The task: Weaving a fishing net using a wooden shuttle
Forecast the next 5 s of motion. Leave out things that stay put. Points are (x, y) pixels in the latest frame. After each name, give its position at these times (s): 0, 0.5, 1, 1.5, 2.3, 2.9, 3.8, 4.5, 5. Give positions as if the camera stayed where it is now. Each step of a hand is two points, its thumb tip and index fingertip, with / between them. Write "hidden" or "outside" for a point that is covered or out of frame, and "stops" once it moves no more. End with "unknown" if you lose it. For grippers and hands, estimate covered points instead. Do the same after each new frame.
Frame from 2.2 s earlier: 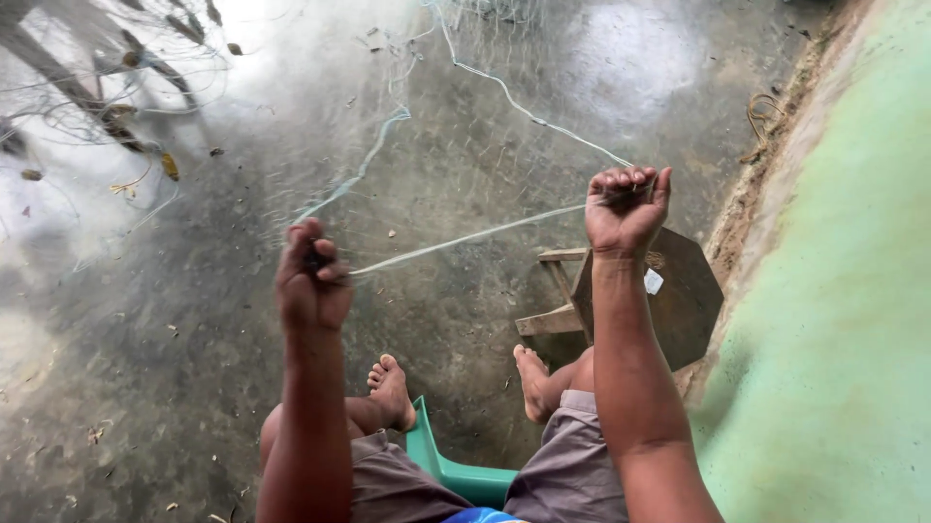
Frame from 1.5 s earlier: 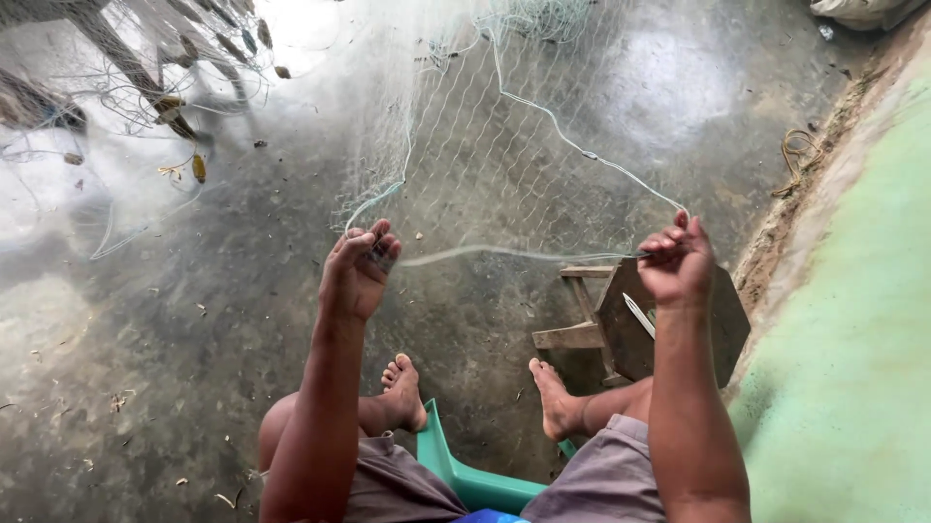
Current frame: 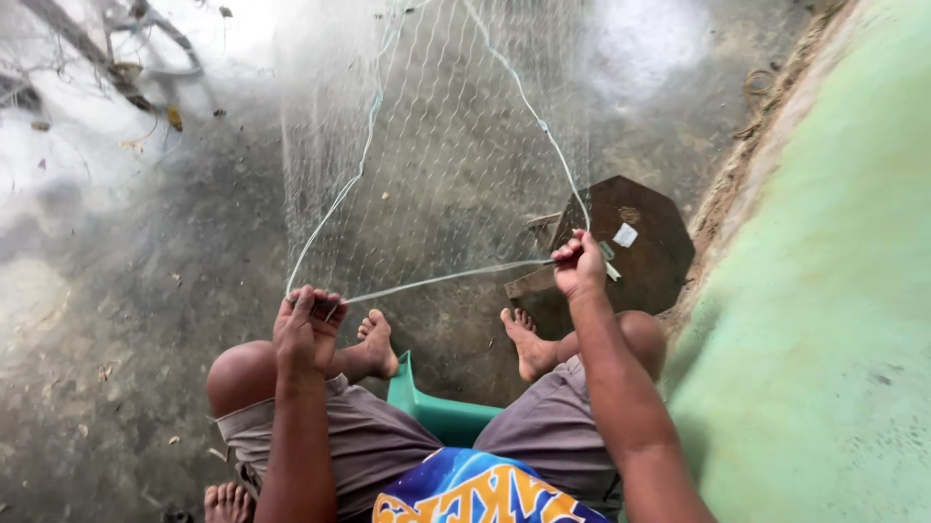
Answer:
white mesh fishing net with pale blue edge rope: (436, 160) (505, 162) (504, 171) (525, 139) (538, 169) (513, 168) (518, 181) (517, 176) (413, 151)
left hand: (305, 288)/(302, 292) (377, 306)/(378, 316) (356, 276)/(364, 278) (406, 255)/(434, 257) (485, 258)/(494, 246) (469, 235)/(471, 236) (483, 259)/(484, 264) (486, 258)/(485, 258) (391, 238)/(391, 240)
right hand: (587, 232)/(578, 231) (690, 260)/(686, 261) (624, 288)/(617, 281) (622, 281)/(614, 281) (620, 264)/(614, 263) (618, 262)/(612, 261) (606, 257)/(598, 256) (567, 265)/(563, 261) (635, 257)/(639, 250)

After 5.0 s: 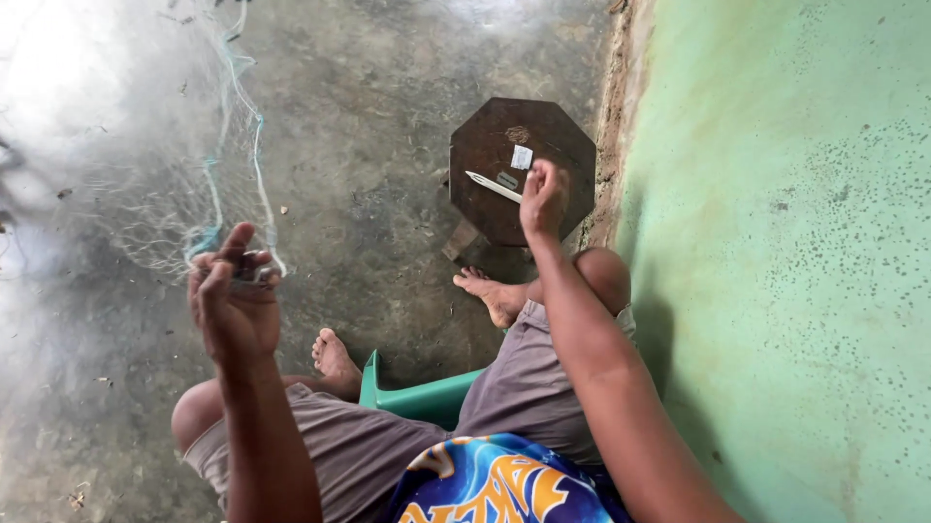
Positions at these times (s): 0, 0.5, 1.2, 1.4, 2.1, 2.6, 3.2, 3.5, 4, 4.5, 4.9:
white mesh fishing net with pale blue edge rope: (196, 160) (173, 155) (146, 164) (145, 164) (121, 158) (123, 149) (152, 130) (161, 136) (165, 143) (164, 150) (163, 155)
small metal razor blade: (506, 180) (506, 180) (520, 211) (521, 222) (511, 233) (415, 224) (237, 216) (237, 220) (230, 222) (228, 225) (226, 230)
left hand: (221, 263)/(223, 265) (192, 250)/(187, 256) (162, 244)/(161, 249) (170, 237)/(167, 241) (179, 248)/(185, 250) (203, 266)/(207, 271) (213, 253)/(215, 255) (221, 248)/(221, 249) (221, 248)/(224, 249) stops
right hand: (526, 174)/(528, 165) (490, 212)/(493, 195) (531, 224)/(520, 210) (525, 232)/(531, 208) (513, 239)/(512, 233) (423, 226)/(420, 220) (256, 226)/(253, 213) (251, 224)/(253, 216) (247, 222)/(247, 218) stops

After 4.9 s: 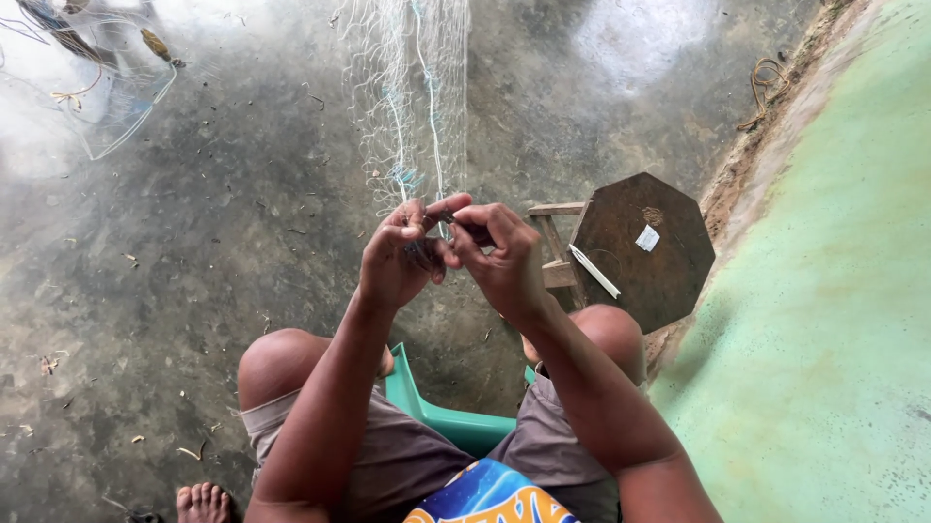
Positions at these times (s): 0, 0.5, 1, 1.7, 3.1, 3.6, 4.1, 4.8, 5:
white mesh fishing net with pale blue edge rope: (407, 116) (402, 96) (426, 87) (429, 107) (436, 120) (435, 121) (413, 107) (413, 115) (415, 118)
small metal razor blade: (445, 219) hidden hidden hidden hidden hidden (505, 204) (458, 215) (459, 212)
left hand: (414, 232)/(412, 232) (406, 216)/(407, 217) (394, 198)/(396, 198) (404, 195)/(404, 197) (440, 202)/(440, 196) (442, 207)/(444, 205) (451, 224)/(448, 223) stops
right hand: (457, 222)/(458, 219) (500, 212)/(498, 214) (535, 210)/(527, 212) (530, 225)/(521, 226) (530, 229)/(522, 231) (528, 227)/(521, 229) (509, 212)/(513, 210) (470, 219)/(472, 217) (471, 219)/(473, 217)

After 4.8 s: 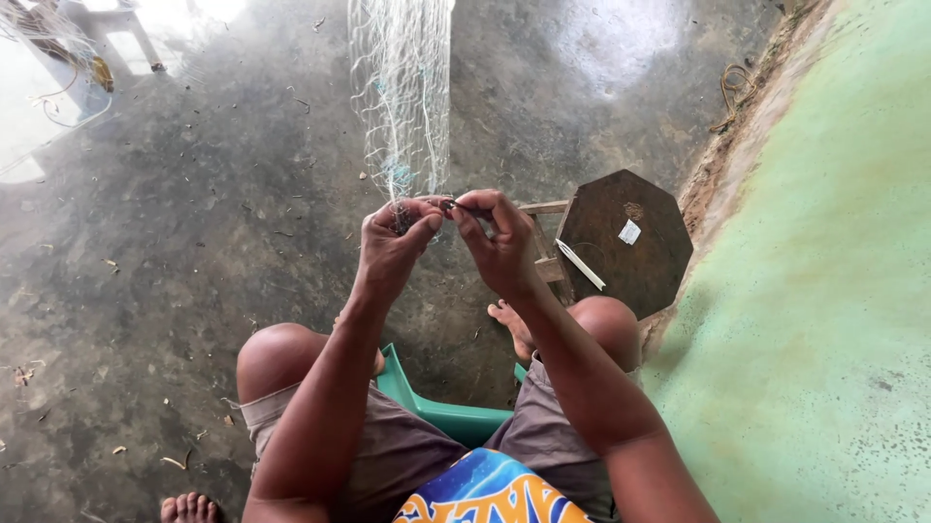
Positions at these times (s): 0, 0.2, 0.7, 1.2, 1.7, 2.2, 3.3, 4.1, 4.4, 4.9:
white mesh fishing net with pale blue edge rope: (404, 109) (406, 112) (403, 120) (408, 126) (404, 127) (388, 116) (430, 123) (439, 127) (428, 125) (427, 128)
left hand: (444, 217)/(437, 217) (449, 218)/(439, 218) (450, 225)/(442, 223) (453, 227)/(444, 226) (451, 226)/(444, 226) (413, 208)/(415, 208) (428, 216)/(418, 197) (444, 216)/(425, 200) (438, 209)/(421, 197) (417, 194)/(428, 198)
right hand: (461, 208)/(463, 206) (462, 208)/(463, 207) (458, 212)/(462, 211) (455, 212)/(458, 212) (450, 214)/(452, 215) (482, 208)/(480, 209) (533, 208)/(528, 210) (528, 206)/(522, 208) (520, 207)/(514, 209) (519, 208)/(513, 209)

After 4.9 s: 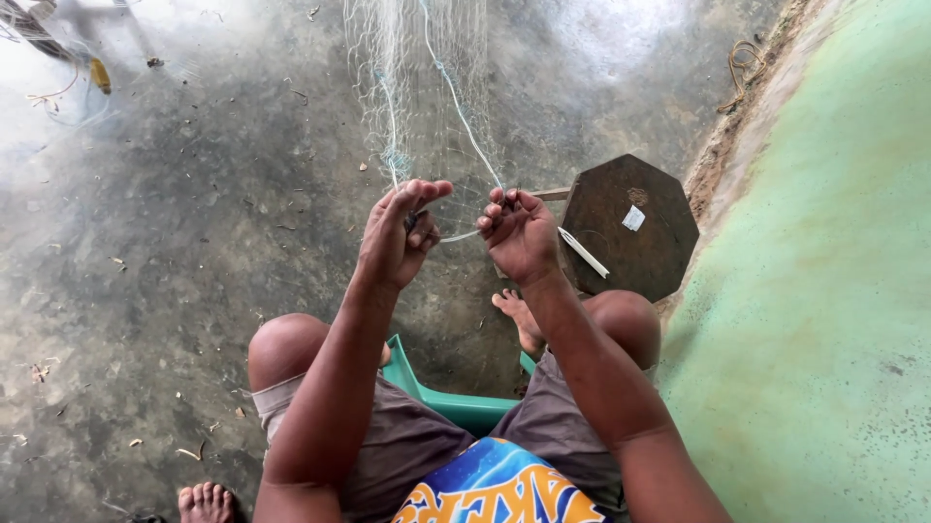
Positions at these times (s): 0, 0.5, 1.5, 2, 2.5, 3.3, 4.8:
small metal razor blade: hidden hidden hidden hidden (493, 196) (467, 191) (470, 187)
left hand: (416, 183)/(427, 188) (401, 179)/(401, 178) (422, 194)/(416, 188) (438, 209)/(428, 190) (438, 201)/(428, 184) (464, 193)/(445, 174) (462, 205)/(440, 179)
right hand: (521, 195)/(514, 196) (525, 197)/(519, 199) (525, 194)/(519, 197) (521, 193)/(515, 196) (501, 196)/(502, 197) (473, 197)/(477, 193) (476, 191)/(471, 190)

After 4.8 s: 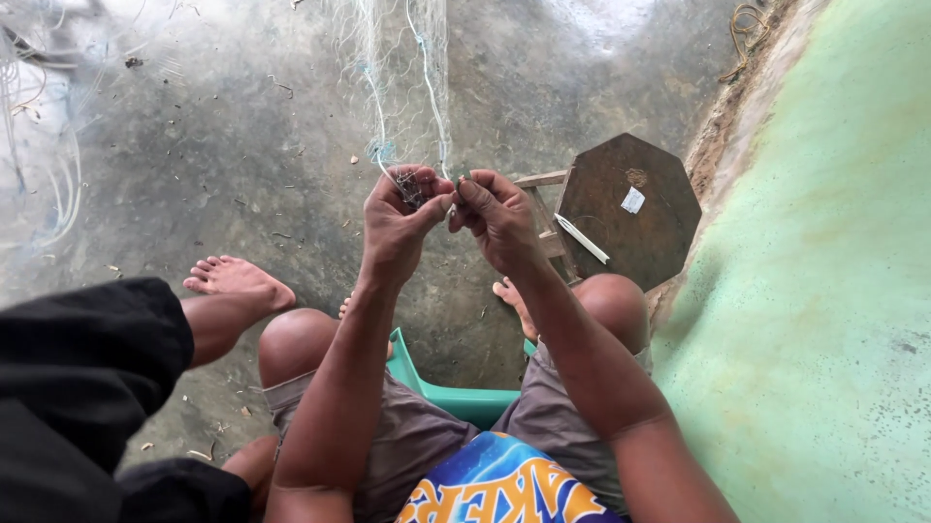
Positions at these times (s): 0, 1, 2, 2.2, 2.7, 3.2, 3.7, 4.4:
white mesh fishing net with pale blue edge rope: (396, 94) (384, 90) (449, 58) (456, 63) (432, 35) (371, 29) (379, 60) (394, 52)
pale pointed netting shuttle: (582, 238) (582, 238) (586, 236) (576, 235) (561, 224) (421, 315) (450, 319) (481, 183)
small metal razor blade: (461, 177) hidden (618, 233) stops
left hand: (451, 199)/(427, 172) (409, 182)/(386, 165) (430, 156)/(422, 150) (437, 157)/(429, 151) (445, 161)/(436, 153) (388, 139)/(378, 135) (393, 143)/(383, 138) (383, 176)/(387, 166)
right hand: (465, 183)/(460, 182) (494, 207)/(500, 184) (607, 249)/(607, 248) (567, 248)/(582, 233) (563, 226)/(561, 218) (427, 314)/(416, 314) (453, 320)/(442, 323) (509, 126)/(470, 137)

